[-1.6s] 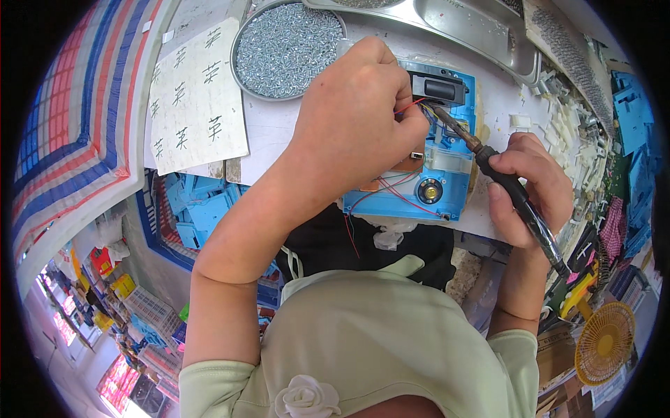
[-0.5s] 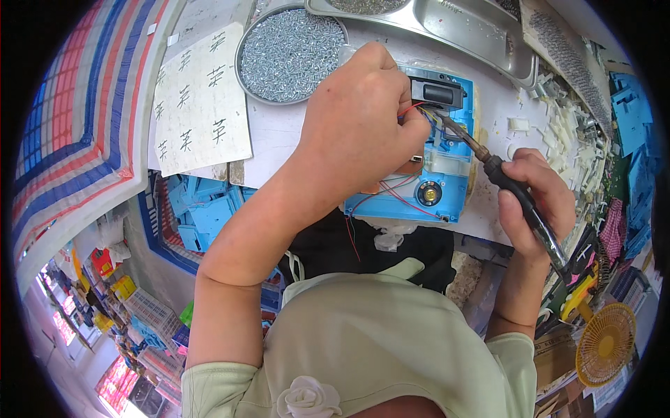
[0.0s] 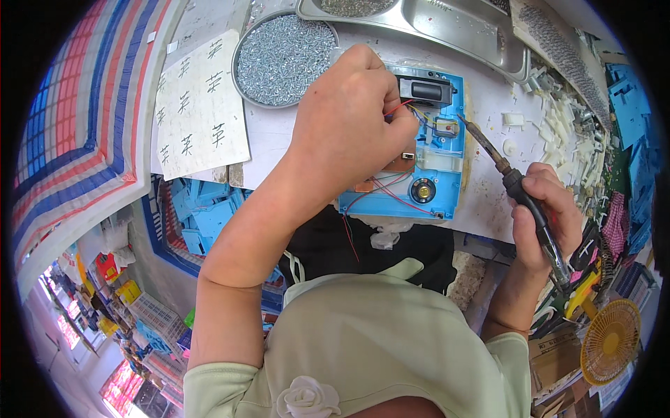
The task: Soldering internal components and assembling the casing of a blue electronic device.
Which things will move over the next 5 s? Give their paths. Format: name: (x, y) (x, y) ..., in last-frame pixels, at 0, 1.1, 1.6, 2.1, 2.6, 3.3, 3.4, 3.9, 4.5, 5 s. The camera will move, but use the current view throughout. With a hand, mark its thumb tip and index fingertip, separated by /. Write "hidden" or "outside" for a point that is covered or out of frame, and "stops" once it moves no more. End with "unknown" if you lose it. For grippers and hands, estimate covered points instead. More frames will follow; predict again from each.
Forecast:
black-handled soldering iron: (520, 192) (481, 145) (520, 196) (444, 162) (522, 201) (493, 237) (493, 238) (508, 231) (488, 239) (502, 244)
left hand: (398, 111)/(381, 110) (425, 154)/(430, 145) (403, 175)/(416, 168) (406, 175)/(409, 164) (412, 175)/(417, 169) stops
right hand: (513, 211)/(529, 181) (457, 159)/(481, 115) (480, 226)/(506, 190) (423, 195)/(424, 160) (489, 230)/(518, 195) (485, 246)/(489, 224) (484, 246)/(489, 224) (508, 229)/(506, 207) (481, 244)/(485, 222) (495, 254)/(506, 231)

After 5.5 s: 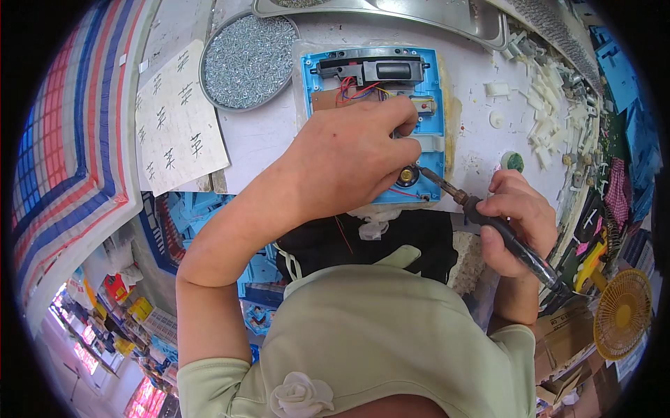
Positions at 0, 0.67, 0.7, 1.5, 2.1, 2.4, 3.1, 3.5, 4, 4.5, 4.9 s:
black-handled soldering iron: (490, 219) (523, 232) (539, 232) (603, 311) hidden hidden hidden hidden hidden hidden hidden
left hand: (391, 162)/(396, 158) (387, 161)/(392, 157) (387, 161)/(391, 156) (371, 169)/(391, 149) (376, 164)/(392, 149) (398, 145)/(411, 119) (402, 133)/(413, 110) (393, 130)/(398, 111) (403, 101)/(407, 83) (406, 88)/(412, 60) (410, 90)/(421, 54)
right hand: (480, 227)/(486, 205) (526, 244)/(534, 214) (540, 248)/(548, 218) (611, 282)/(610, 277) (456, 122)/(466, 116) (433, 108)/(450, 110) (432, 110)/(447, 119) (412, 114)/(432, 120) unknown

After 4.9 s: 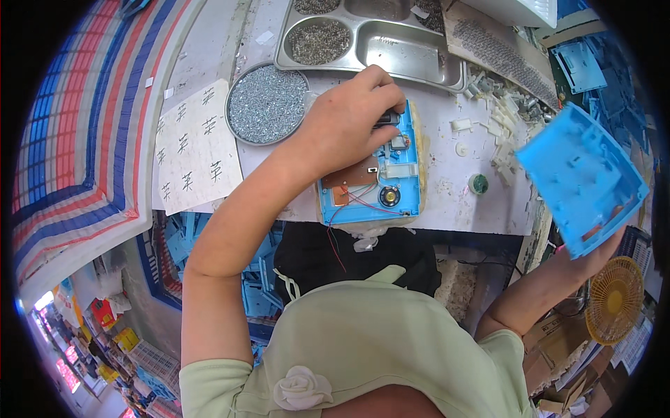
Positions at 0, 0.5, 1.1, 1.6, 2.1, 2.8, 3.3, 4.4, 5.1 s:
blue plastic back cover: (581, 180) (489, 138) (379, 151) (364, 162) stops
left hand: (389, 132)/(397, 104) (413, 147)/(430, 101) (359, 169)/(325, 106) (341, 189)/(308, 145) (262, 124)/(255, 120) (261, 105)/(251, 109) (255, 106)/(252, 106) (325, 131)/(308, 132) (328, 133)/(315, 145)
right hand: (610, 218)/(616, 196) (539, 124)/(548, 69) (415, 192)/(428, 154) (403, 195)/(402, 153) (407, 182)/(399, 154) (287, 76)/(292, 66) (408, 98)/(408, 94) (419, 160)/(415, 145) (420, 161)/(409, 143)

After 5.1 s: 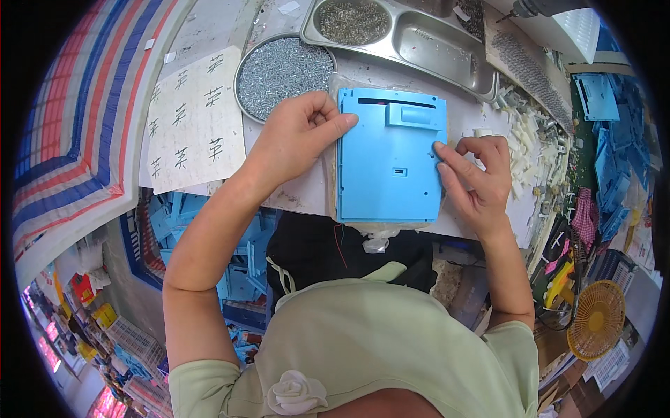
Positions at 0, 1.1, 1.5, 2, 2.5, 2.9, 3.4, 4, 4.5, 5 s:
left hand: (354, 121)/(336, 131) (358, 121)/(342, 130) (357, 125)/(342, 130) (318, 135)/(305, 152) (318, 144)/(303, 163) (338, 153)/(323, 155) (398, 219)/(414, 221) (356, 148)/(377, 140) (283, 79)/(274, 79) (268, 75)/(257, 77)
right hand: (443, 166)/(439, 147) (437, 164)/(444, 152) (402, 103)/(396, 90) (373, 116)/(370, 107) (365, 117)/(370, 110) (377, 122)/(378, 110) (410, 224)/(407, 209) (436, 182)/(439, 171) (341, 89)/(342, 83) (295, 62)/(303, 61)

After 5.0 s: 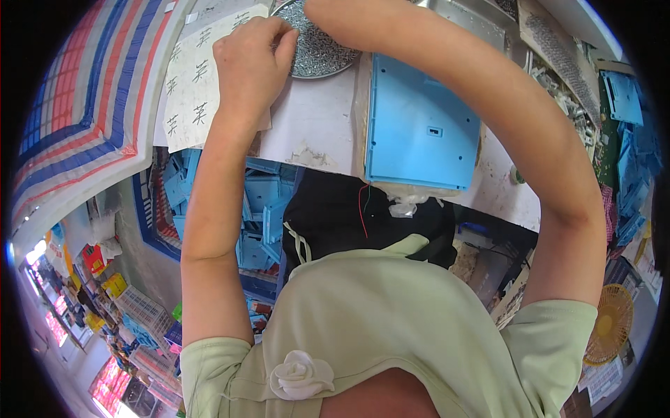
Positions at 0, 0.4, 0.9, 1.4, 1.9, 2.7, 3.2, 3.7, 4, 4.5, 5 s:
grey electric screwdriver: hidden hidden hidden hidden (610, 250) (580, 269) (575, 247) (593, 194) (603, 155) (582, 53) (601, 180)
left hand: (296, 32)/(284, 35) (279, 62)/(275, 64) (394, 157)/(391, 151) (431, 177)/(439, 165) (440, 189)/(445, 176) (433, 156)/(439, 147) (435, 158)/(442, 147) (434, 161)/(441, 150) (433, 158)/(439, 149) (434, 161)/(439, 152) (397, 133)/(393, 123)
right hand: (325, 22)/(333, 22) (474, 111)/(481, 104) (465, 166)/(469, 157) unknown

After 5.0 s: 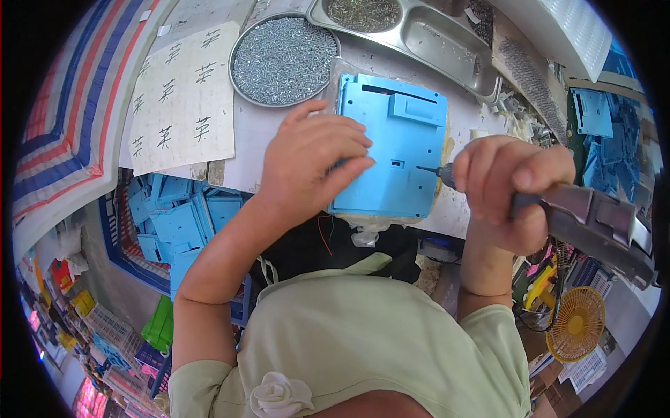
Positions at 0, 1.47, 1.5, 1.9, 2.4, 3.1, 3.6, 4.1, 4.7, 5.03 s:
grey electric screwdriver: (565, 214) (546, 68) (533, 47) (483, 19) (500, 64) (529, 164) (456, 243) (547, 286) (476, 374) (477, 344)
left hand: (363, 164)/(358, 155) (318, 94)/(310, 81) (301, 78)/(293, 66) (294, 58)/(282, 62) (320, 119)/(312, 114) (348, 156)/(347, 141) (298, 57)/(286, 58) (339, 117)/(303, 113) (365, 247)/(321, 230) (356, 253)/(336, 220)
right hand: (535, 232)/(526, 176) (515, 77)/(476, 27) (486, 39)/(454, 2) (382, 16)/(386, 12) (368, 56)/(389, 58) (467, 166)/(420, 100) (305, 216)/(339, 187) (504, 312)/(505, 205) (440, 416)/(455, 338) (434, 368)/(432, 291)

